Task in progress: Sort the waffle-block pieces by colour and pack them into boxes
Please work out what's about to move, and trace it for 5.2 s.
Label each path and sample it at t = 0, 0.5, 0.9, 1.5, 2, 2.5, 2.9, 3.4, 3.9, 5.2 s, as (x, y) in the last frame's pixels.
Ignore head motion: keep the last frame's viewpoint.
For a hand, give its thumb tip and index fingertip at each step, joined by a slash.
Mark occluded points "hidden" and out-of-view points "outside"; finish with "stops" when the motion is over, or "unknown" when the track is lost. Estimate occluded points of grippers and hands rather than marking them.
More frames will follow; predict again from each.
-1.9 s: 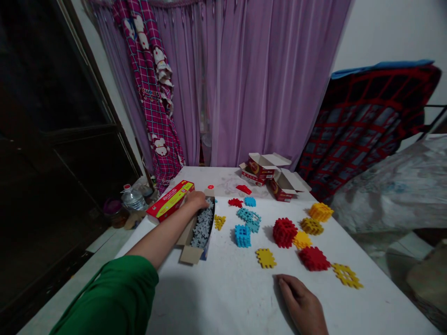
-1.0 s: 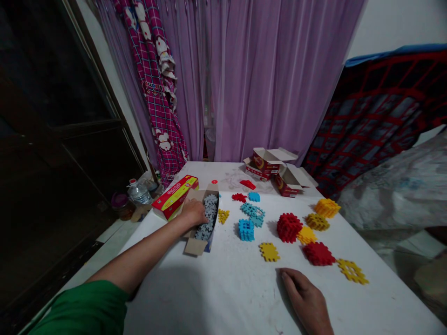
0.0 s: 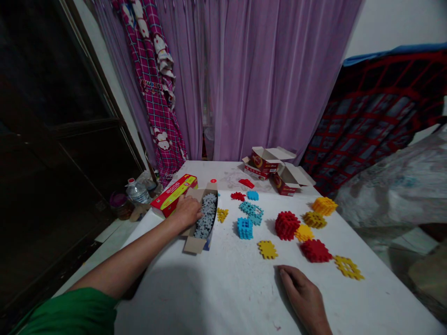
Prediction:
blue box of grey pieces: (203, 220) (203, 220) (203, 220) (203, 220) (197, 222) (189, 224) (197, 221) stops
left hand: (201, 214)/(197, 215) (181, 214)/(180, 208) (168, 228)/(162, 224) (192, 250)/(198, 258) (177, 239)/(176, 247) (157, 239)/(163, 242) (165, 232)/(164, 230) (169, 230)/(171, 221) (169, 227)/(168, 219) (169, 234)/(173, 225)
right hand: (281, 271)/(277, 269) (280, 271)/(277, 269) (280, 273)/(278, 270) (280, 278)/(280, 274) (278, 279)/(278, 273) (230, 204)/(227, 202) (221, 195)/(221, 197) (216, 202)/(217, 203) (219, 203)/(216, 204) (212, 197)/(210, 195)

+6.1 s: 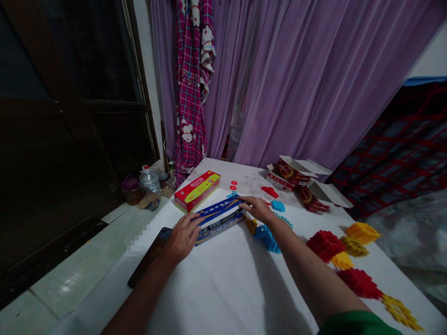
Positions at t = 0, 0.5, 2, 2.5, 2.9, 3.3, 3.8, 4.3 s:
blue box of grey pieces: (218, 217) (217, 217) (210, 175) (198, 178) stops
left hand: (198, 227)/(205, 219) (196, 228)/(204, 220) (206, 185)/(204, 171) (195, 181)/(192, 170) (199, 183)/(196, 168) (245, 176)/(250, 165) (302, 167)/(299, 166) (297, 163)/(289, 164)
right hand: (239, 206)/(235, 199) (242, 208)/(238, 201) (309, 270)/(301, 258) (314, 272)/(307, 261) (358, 272)/(349, 258) outside (446, 295)/(442, 287) (434, 289)/(425, 280)

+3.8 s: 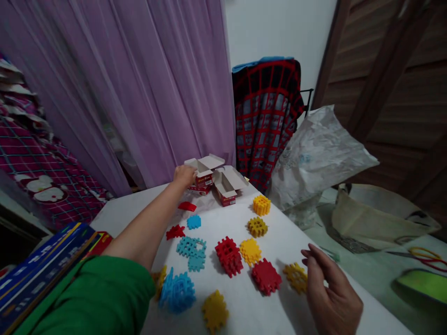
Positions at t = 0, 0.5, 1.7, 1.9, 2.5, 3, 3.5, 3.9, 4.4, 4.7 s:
open red cardboard box: (200, 172) (191, 179) outside outside outside (114, 315) (112, 315) (108, 316) stops
stack of blue waffle pieces: (180, 291) (180, 291) (180, 291) (180, 291) (180, 291) (180, 291) (169, 289) (173, 280) (183, 291) (182, 290)
left hand: (196, 174)/(197, 173) (182, 177)/(179, 179) (81, 329)/(98, 315) outside outside outside outside outside outside outside
right hand: (308, 260)/(307, 247) (301, 260)/(296, 248) (283, 270)/(274, 253) (283, 273)/(274, 256) outside outside/(196, 322) (162, 311)/(162, 281) (166, 292)/(166, 275) (180, 296)/(184, 273) (178, 298)/(179, 273)

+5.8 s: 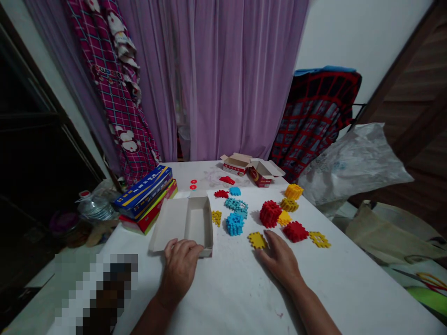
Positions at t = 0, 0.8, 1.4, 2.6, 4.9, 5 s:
open red cardboard box: (194, 225) (192, 228) (189, 229) (193, 232) hidden (190, 233)
solid yellow square waffle piece: (257, 241) (253, 238) (255, 241) (241, 234) (198, 221) (198, 221)
stack of dark yellow waffle pieces: (289, 205) (289, 205) (289, 205) (289, 205) (297, 191) (299, 193)
left hand: (195, 251)/(203, 249) (193, 256)/(200, 256) (190, 255)/(196, 253) (190, 261)/(198, 263) unknown
right hand: (260, 246)/(263, 231) (251, 246)/(253, 228) (254, 246)/(258, 229) (240, 241)/(245, 223) (291, 198)/(295, 189) (295, 201)/(297, 189)

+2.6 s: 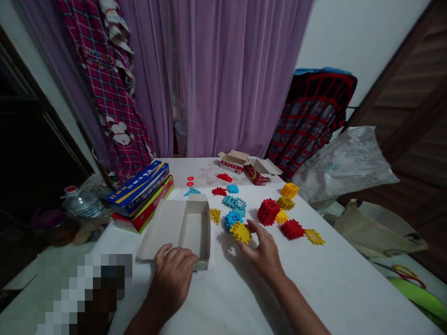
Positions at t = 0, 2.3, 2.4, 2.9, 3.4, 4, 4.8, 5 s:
solid yellow square waffle piece: (240, 233) (196, 220) stops
stack of dark yellow waffle pieces: (286, 203) (294, 190) (297, 192) (258, 252) (260, 253) (260, 253) (262, 255) (264, 256)
yellow window waffle piece: (314, 236) (314, 236) (314, 236) (314, 236) (309, 233) (256, 251) (261, 253) (263, 254)
right hand: (240, 240)/(244, 222) (287, 197)/(292, 189) (292, 200)/(294, 189) (261, 272)/(252, 237) (313, 239)/(319, 240) (263, 265)/(261, 247) (294, 257)/(285, 257) (293, 258)/(285, 258)

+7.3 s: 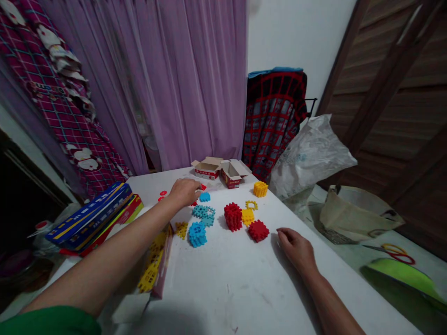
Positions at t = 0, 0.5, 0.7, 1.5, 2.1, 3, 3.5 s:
yellow square frame piece: (251, 205) (251, 205) (253, 204) (161, 221) (160, 242) hidden hidden
left hand: (200, 194)/(201, 191) (249, 205)/(250, 198) (252, 211)/(251, 203) (164, 227)/(166, 213) (157, 250)/(153, 241) (181, 237)/(185, 229) (179, 238)/(187, 224)
right hand: (279, 233)/(275, 232) (280, 222)/(274, 222) (280, 221)/(274, 221) (278, 223)/(277, 223) stops

